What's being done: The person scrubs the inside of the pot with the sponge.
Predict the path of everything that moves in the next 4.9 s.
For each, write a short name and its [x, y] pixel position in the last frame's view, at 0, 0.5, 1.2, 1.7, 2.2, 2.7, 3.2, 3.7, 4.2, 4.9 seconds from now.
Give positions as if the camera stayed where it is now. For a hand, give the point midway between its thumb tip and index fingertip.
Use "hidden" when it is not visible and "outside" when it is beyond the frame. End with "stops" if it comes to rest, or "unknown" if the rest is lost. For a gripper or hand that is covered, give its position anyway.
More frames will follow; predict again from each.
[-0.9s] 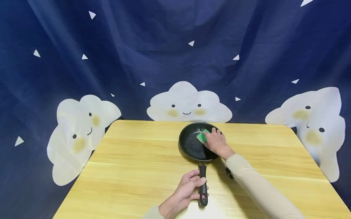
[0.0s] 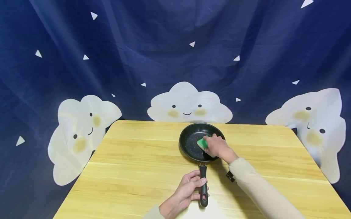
green and yellow sponge: [205, 145] [203, 148] [199, 151] [195, 152] [192, 150] [190, 147] [190, 144] [193, 140] [197, 135] [204, 137]
right hand: [203, 145] [202, 147] [196, 150] [191, 151] [188, 148] [186, 144] [186, 140] [190, 137] [195, 136] [203, 139]

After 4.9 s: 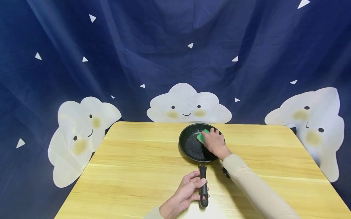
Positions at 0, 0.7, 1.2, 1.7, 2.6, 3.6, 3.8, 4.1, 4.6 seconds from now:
green and yellow sponge: [203, 137] [205, 144] [203, 148] [200, 151] [191, 150] [189, 145] [190, 143] [192, 140] [195, 135]
right hand: [203, 139] [204, 144] [201, 148] [197, 151] [188, 149] [185, 141] [186, 139] [188, 137] [194, 137]

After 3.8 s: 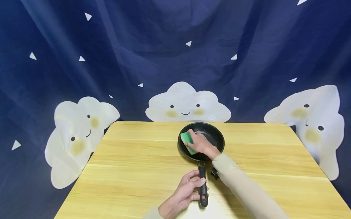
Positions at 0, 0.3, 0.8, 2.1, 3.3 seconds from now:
green and yellow sponge: [189, 143] [191, 140] [194, 135] [206, 143] [221, 151]
right hand: [185, 139] [188, 137] [193, 137] [204, 143] [219, 148]

